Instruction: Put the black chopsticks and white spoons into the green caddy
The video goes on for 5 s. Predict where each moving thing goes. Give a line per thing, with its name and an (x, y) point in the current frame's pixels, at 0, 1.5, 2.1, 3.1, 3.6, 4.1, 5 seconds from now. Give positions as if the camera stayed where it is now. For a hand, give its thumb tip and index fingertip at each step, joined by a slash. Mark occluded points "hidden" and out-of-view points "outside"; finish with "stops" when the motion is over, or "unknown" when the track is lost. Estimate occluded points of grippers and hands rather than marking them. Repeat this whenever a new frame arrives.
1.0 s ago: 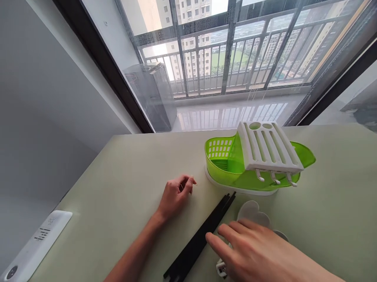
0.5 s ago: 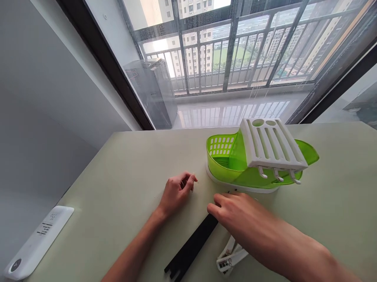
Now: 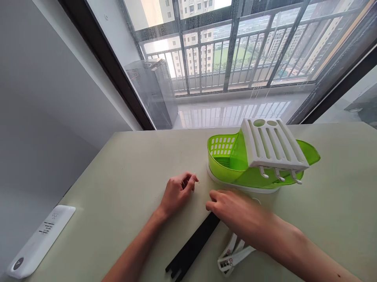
pair of black chopsticks: (199, 233) (196, 225) (196, 220) (220, 195) (230, 204) (242, 208) (235, 197)
left hand: (197, 176)/(198, 185) (196, 175)/(197, 183) (196, 176)/(197, 184) (202, 190)/(206, 193) (213, 206)/(215, 199) (215, 203)/(217, 204) (221, 203)/(224, 205)
right hand: (235, 219)/(220, 219) (219, 209)/(214, 211) (227, 206)/(225, 218) unknown

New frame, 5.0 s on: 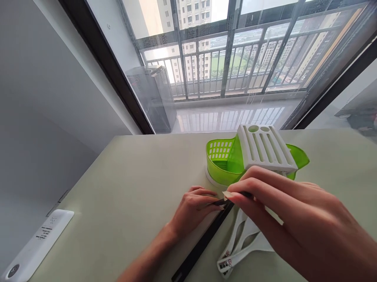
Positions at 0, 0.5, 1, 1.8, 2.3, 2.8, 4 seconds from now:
pair of black chopsticks: (233, 198) (231, 193) (237, 131) (229, 141) (231, 137) stops
left hand: (221, 205)/(224, 207) (223, 213)/(223, 210) (210, 197)/(216, 207) (208, 193)/(215, 206) (207, 192)/(213, 205) (208, 193)/(213, 205) (208, 195)/(213, 208)
right hand: (239, 199)/(233, 202) (233, 191)/(235, 198) (261, 84)/(259, 107) (230, 114)/(235, 124) (236, 123)/(244, 112) unknown

